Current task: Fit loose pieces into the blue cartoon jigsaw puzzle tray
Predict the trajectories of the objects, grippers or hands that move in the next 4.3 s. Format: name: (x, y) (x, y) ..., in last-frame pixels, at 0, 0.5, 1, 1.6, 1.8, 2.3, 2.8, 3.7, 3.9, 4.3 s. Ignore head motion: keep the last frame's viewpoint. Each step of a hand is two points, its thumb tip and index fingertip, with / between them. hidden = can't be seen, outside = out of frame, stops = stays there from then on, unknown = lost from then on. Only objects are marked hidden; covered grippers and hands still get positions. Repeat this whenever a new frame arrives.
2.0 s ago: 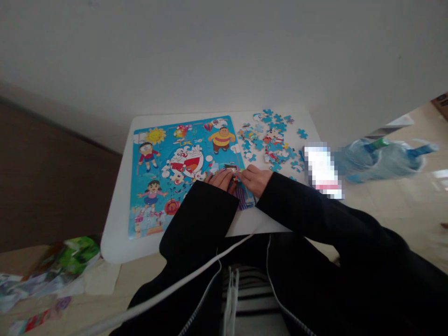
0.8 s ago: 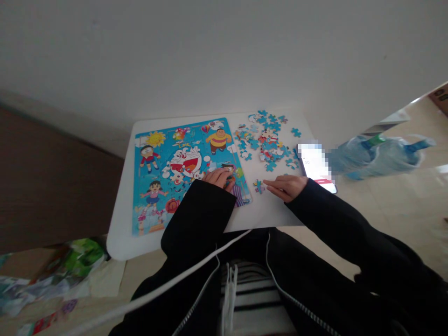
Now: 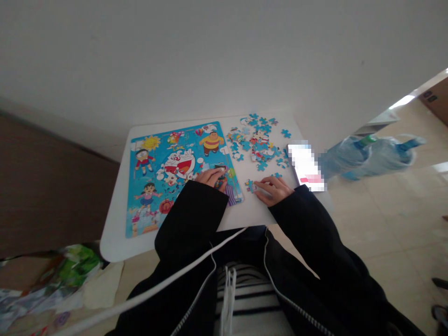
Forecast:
blue jigsaw piece: (250, 186) (250, 186) (248, 185) (228, 190) (224, 189) (226, 185) (226, 183) (234, 181) hidden hidden
left hand: (225, 180)/(224, 171) (226, 180)/(226, 171) (226, 181)/(225, 171) (219, 195)/(218, 189) (222, 196)/(220, 190) (226, 195)/(225, 191) (222, 195)/(223, 192) (219, 196)/(220, 191) stops
right hand: (257, 189)/(255, 183) (257, 188)/(256, 182) (251, 188)/(251, 177) (234, 195)/(231, 186) (228, 194)/(225, 187) (233, 187)/(229, 181) (233, 185)/(229, 182) (241, 182)/(235, 179) (269, 169)/(266, 163) (269, 160)/(269, 148)

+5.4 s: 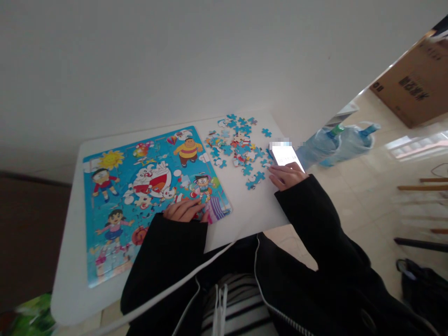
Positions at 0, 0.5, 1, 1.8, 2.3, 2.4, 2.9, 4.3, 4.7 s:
red, white and blue jigsaw piece: (237, 161) (237, 161) (238, 165) (229, 181) stops
right hand: (271, 174)/(267, 170) (249, 166)/(245, 158) (241, 170)/(236, 168) (241, 170)/(234, 163) (243, 180)/(237, 166) (244, 183)/(237, 169) (247, 167)/(245, 150) (260, 136)/(258, 132) (254, 138)/(256, 134)

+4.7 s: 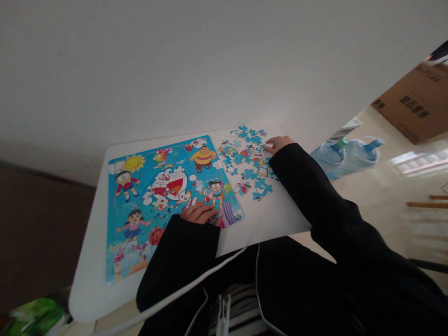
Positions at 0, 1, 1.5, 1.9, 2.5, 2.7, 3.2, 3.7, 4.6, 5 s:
blue and white jigsaw piece: hidden (248, 148) (233, 152) (211, 181) (217, 188) stops
left hand: (218, 214)/(217, 212) (219, 215)/(218, 214) (219, 215)/(217, 215) (219, 215)/(217, 215) (218, 205)/(217, 198) (217, 199)/(217, 191) (215, 194)/(217, 188) stops
right hand: (264, 147)/(265, 144) (249, 152)/(248, 143) (234, 154)/(232, 152) (215, 186)/(209, 180) (221, 191)/(218, 188) stops

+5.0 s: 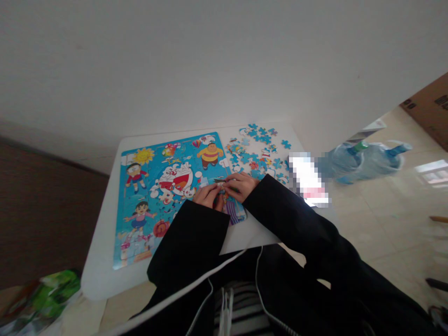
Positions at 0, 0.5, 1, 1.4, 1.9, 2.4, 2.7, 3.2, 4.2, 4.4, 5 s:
blue and white jigsaw piece: (221, 185) (221, 185) (221, 185) (254, 150) hidden hidden hidden hidden hidden hidden hidden
blue patterned jigsaw piece: hidden hidden hidden hidden (268, 143) (266, 142) (216, 186) (213, 190) stops
left hand: (221, 193)/(221, 187) (220, 193)/(221, 187) (220, 194)/(222, 186) (221, 194)/(223, 186) (222, 195)/(224, 187) (215, 197)/(214, 189) (205, 205)/(200, 197) (214, 207)/(210, 199) (214, 202)/(209, 191) (215, 201)/(210, 190) (215, 198)/(210, 190)
right hand: (224, 188)/(223, 189) (224, 187)/(223, 188) (225, 187)/(222, 187) (256, 152)/(252, 150) (264, 145)/(267, 140) (264, 144)/(265, 139) (223, 186)/(219, 181) (219, 193)/(214, 189) stops

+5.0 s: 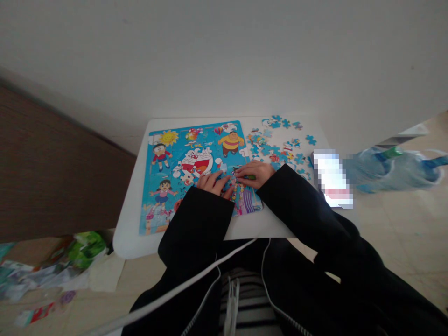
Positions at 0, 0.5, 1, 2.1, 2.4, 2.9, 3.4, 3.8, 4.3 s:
left hand: (233, 185)/(228, 177) (232, 187)/(227, 174) (231, 188)/(226, 174) (234, 187)/(230, 177) (221, 188)/(214, 174) (165, 178)/(153, 164) (164, 177)/(153, 162) (159, 176)/(150, 166) (162, 177)/(156, 170)

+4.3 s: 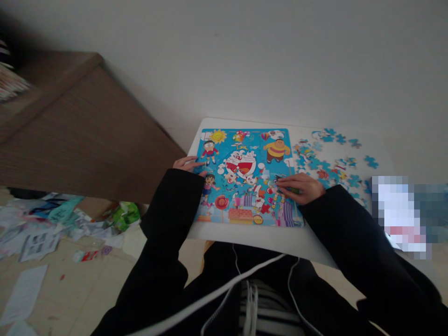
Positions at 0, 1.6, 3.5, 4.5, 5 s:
blue patterned jigsaw piece: (274, 185) (229, 161) (225, 148) (221, 146) hidden
left hand: (207, 170)/(202, 163) (227, 164)/(228, 169) (219, 161)/(223, 160) (223, 164)/(222, 159) (214, 162)/(212, 150)
right hand: (281, 189)/(276, 185) (226, 170)/(221, 162) (225, 155)/(226, 149) (227, 155)/(224, 149) (228, 149)/(230, 150)

